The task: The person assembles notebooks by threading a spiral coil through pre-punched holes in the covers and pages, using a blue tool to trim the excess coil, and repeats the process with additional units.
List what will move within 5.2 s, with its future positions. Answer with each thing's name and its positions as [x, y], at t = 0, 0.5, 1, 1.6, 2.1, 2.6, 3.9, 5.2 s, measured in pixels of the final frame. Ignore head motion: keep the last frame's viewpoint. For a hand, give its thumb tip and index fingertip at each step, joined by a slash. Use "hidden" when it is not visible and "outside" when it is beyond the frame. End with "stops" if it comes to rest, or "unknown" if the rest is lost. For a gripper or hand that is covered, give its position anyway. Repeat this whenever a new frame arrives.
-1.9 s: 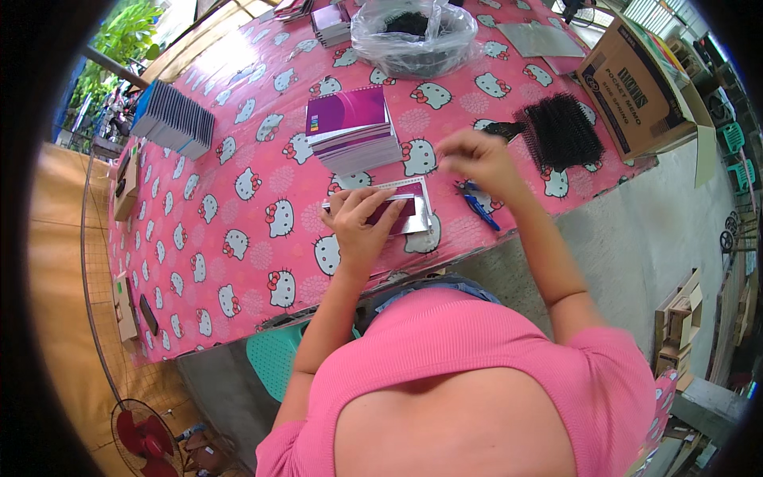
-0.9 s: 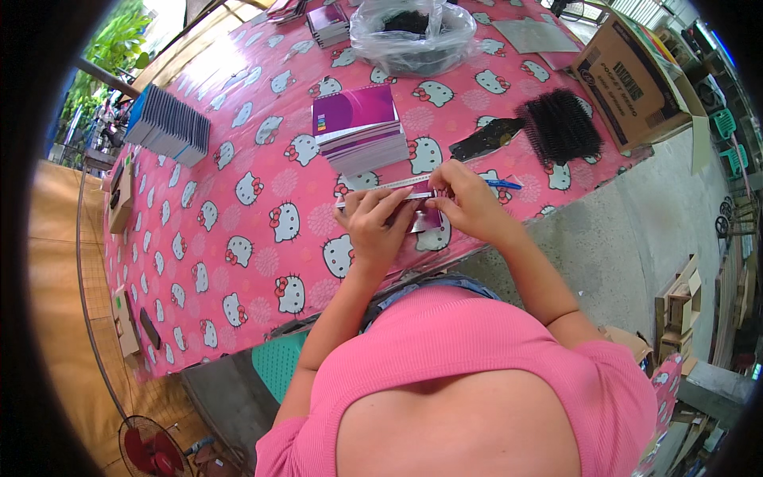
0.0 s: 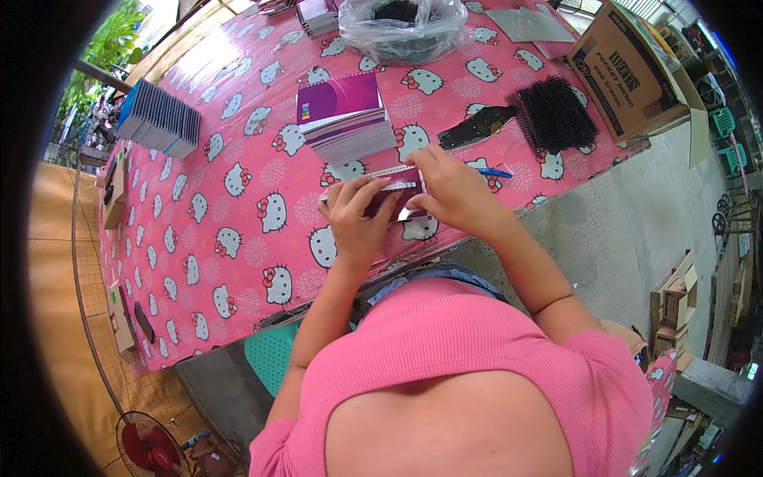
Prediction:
blue-handled cutting pliers: [491, 173] [491, 173] [491, 173] [491, 173] [491, 173] [491, 173] [410, 219] [459, 190]
purple pocket notebook: [391, 198] [389, 202] [385, 195] [380, 194] [375, 194] [372, 191] [384, 199] [381, 208]
black spiral coil: [411, 185] [395, 190] [389, 187] [379, 185] [369, 181] [360, 181] [392, 183] [405, 211]
left hand: [395, 196]/[385, 184] [393, 198]/[381, 181] [396, 199]/[378, 162] [391, 198]/[353, 143] [360, 194]/[350, 170] [356, 191]/[351, 173] [380, 212]/[377, 199] [384, 252]/[390, 246]
right hand: [410, 191]/[412, 172] [412, 184]/[423, 173] [412, 208]/[418, 190] [400, 206]/[405, 193] [388, 205]/[394, 183] [373, 207]/[378, 181] [416, 233]/[420, 200] [455, 199]/[461, 182]

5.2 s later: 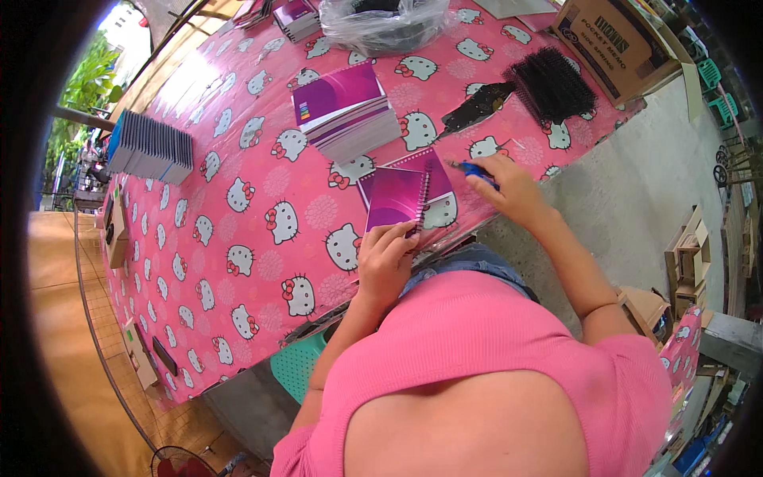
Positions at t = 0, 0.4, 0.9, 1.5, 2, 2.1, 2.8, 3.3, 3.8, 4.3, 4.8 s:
blue-handled cutting pliers: [475, 172] [454, 168] [455, 167] [454, 165] [454, 164] [453, 164] [457, 169] [483, 147] [495, 148] stops
purple pocket notebook: [396, 200] [396, 203] [396, 200] [396, 201] [397, 200] [397, 200] [400, 202] [323, 211] [292, 239] stops
purple pocket notebook: [432, 173] [432, 173] [432, 173] [432, 173] [432, 173] [432, 173] [432, 173] [432, 173] [432, 173] [416, 184] [413, 184]
clear plastic bag of black coils: [384, 21] [384, 21] [384, 21] [384, 21] [384, 21] [384, 21] [384, 21] [384, 21] [384, 21] [384, 21] [391, 8]
black spiral coil: [422, 200] [420, 202] [422, 197] [422, 197] [423, 196] [422, 196] [426, 200] [297, 212] hidden hidden hidden
left hand: [406, 246]/[411, 239] [415, 247]/[414, 242] [415, 247]/[416, 238] [414, 246]/[415, 238] [415, 247]/[416, 236] [415, 246]/[416, 236] [417, 245]/[420, 237] [304, 244]/[290, 243] [344, 216]/[328, 201] [402, 172]/[399, 157] [416, 176]/[401, 156]
right hand: [471, 182]/[474, 164] [455, 185]/[455, 158] [456, 182]/[452, 155] [456, 180]/[451, 153] [455, 183]/[460, 159] [455, 182]/[462, 159] [457, 180]/[464, 163] [471, 163]/[481, 143] [421, 150]/[428, 132] [464, 129]/[466, 113] outside

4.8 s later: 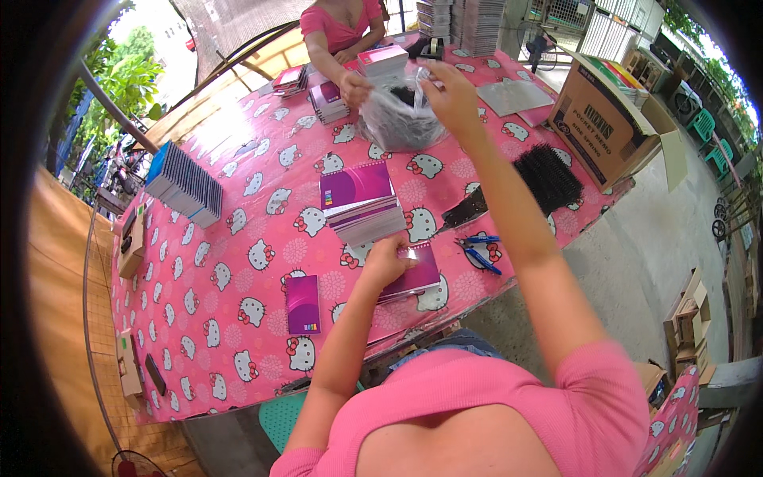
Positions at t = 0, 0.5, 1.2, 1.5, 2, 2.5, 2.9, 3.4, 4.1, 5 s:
black spiral coil: hidden hidden hidden hidden hidden hidden [437, 249] [429, 255] [419, 258] [403, 259]
left hand: [414, 264]/[403, 246] [412, 268]/[402, 252] [410, 271]/[405, 264] [417, 274]/[407, 262] [414, 272]/[405, 268] [413, 262]/[405, 254] [414, 264]/[404, 255] [416, 266]/[404, 258] [412, 268]/[404, 259] [412, 267]/[398, 244]
right hand: [423, 84]/[425, 68] [457, 125]/[458, 118] [385, 107]/[390, 107] [385, 76]/[394, 76] [493, 193]/[502, 190] [501, 190]/[506, 183] [441, 255]/[435, 242] [429, 260]/[424, 244] [421, 261]/[426, 251] [421, 272]/[424, 260]

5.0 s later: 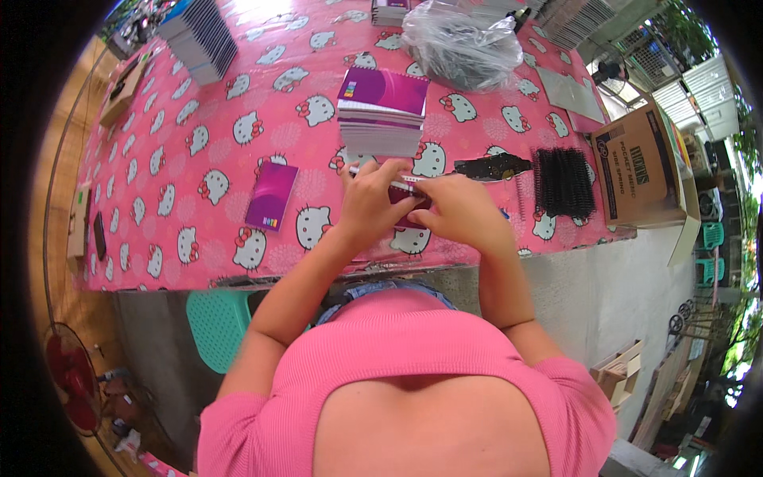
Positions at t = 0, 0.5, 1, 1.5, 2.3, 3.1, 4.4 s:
blue-handled cutting pliers: [488, 210] [488, 210] [488, 210] [488, 210] [488, 210] [448, 214] [430, 185]
purple pocket notebook: [405, 198] [403, 194] [381, 188] [381, 187] [411, 184] [405, 188] [361, 253]
black spiral coil: [405, 186] [402, 182] [383, 173] [379, 172] [418, 175] [422, 172] [382, 249]
left hand: [409, 199]/[407, 168] [403, 194]/[404, 147] [381, 186]/[382, 164] [377, 184]/[374, 161] [383, 179]/[381, 162] [409, 195]/[406, 175] [385, 202]/[392, 166]
right hand: [418, 208]/[426, 197] [406, 202]/[418, 193] [394, 203]/[405, 184] [381, 202]/[398, 182] [475, 183]/[488, 162] [448, 234]/[461, 195] [429, 203]/[440, 155]

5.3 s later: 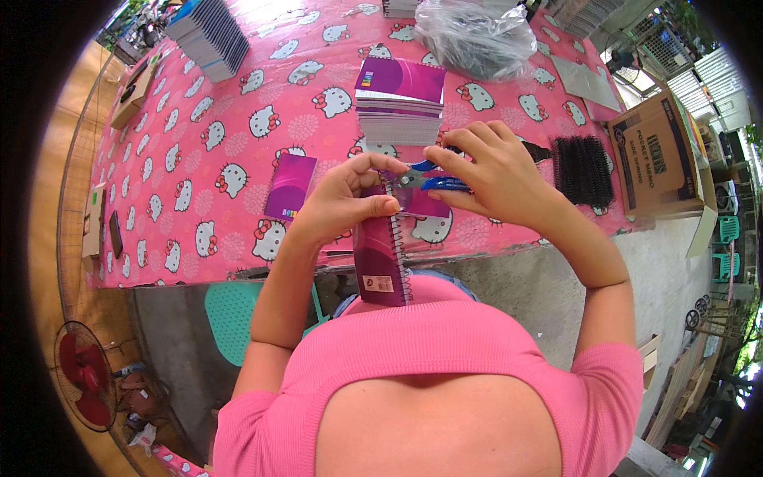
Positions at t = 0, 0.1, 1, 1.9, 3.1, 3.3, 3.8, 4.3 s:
blue-handled cutting pliers: [429, 178] [429, 178] [425, 179] [479, 167] [497, 190] stops
purple pocket notebook: [380, 246] [379, 246] [381, 254] [291, 169] [296, 180] stops
purple pocket notebook: [424, 200] [424, 200] [424, 200] [424, 200] [413, 195] [411, 192] [430, 185] [429, 189]
black spiral coil: hidden hidden hidden hidden hidden [470, 166] [464, 184] [456, 184]
left hand: [399, 203]/[402, 167] [399, 203]/[401, 167] [403, 208]/[395, 171] [311, 195]/[297, 184] [428, 185]/[425, 171] [425, 179]/[422, 168] [443, 184]/[438, 176] [438, 189]/[434, 173]
right hand: [441, 191]/[431, 148] [439, 194]/[434, 152] [446, 192]/[442, 149] [479, 184]/[492, 157] [530, 161]/[538, 160] [494, 169]/[492, 159] [471, 189]/[471, 173] [453, 189]/[461, 175]

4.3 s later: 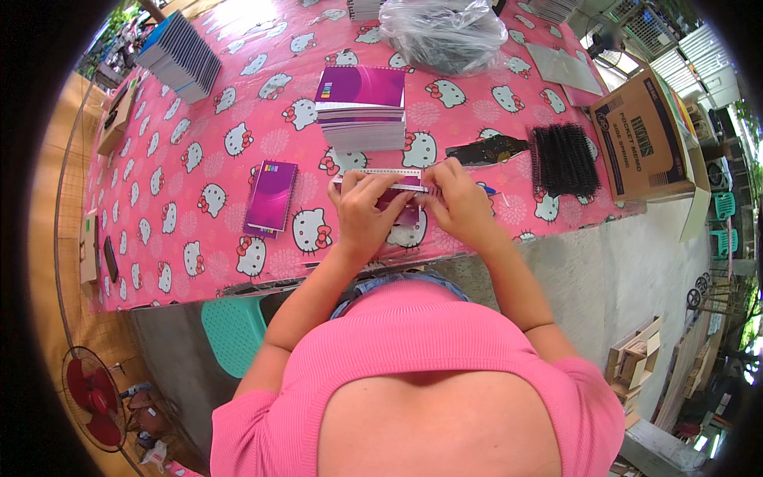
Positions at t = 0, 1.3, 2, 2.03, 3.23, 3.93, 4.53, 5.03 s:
blue-handled cutting pliers: [486, 190] [486, 190] [486, 190] [486, 190] [486, 190] [486, 190] [486, 190] [455, 195]
purple pocket notebook: [393, 197] [380, 203] [362, 200] [362, 198] [370, 199] [386, 196] [375, 218] [346, 176]
black spiral coil: [423, 188] [396, 179] [370, 173] [373, 171] [380, 179] [398, 186] [374, 197] [382, 159]
left hand: [406, 194]/[400, 179] [401, 193]/[385, 138] [379, 184]/[373, 147] [381, 183]/[375, 150] [366, 186]/[363, 168] [396, 196]/[394, 175] [375, 206]/[370, 182] [364, 191]/[352, 177]
right hand: [420, 194]/[428, 178] [418, 200]/[421, 192] [391, 207]/[402, 190] [393, 208]/[403, 191] [384, 199]/[394, 171] [422, 193]/[418, 179] [391, 215]/[397, 200] [458, 207]/[474, 177]

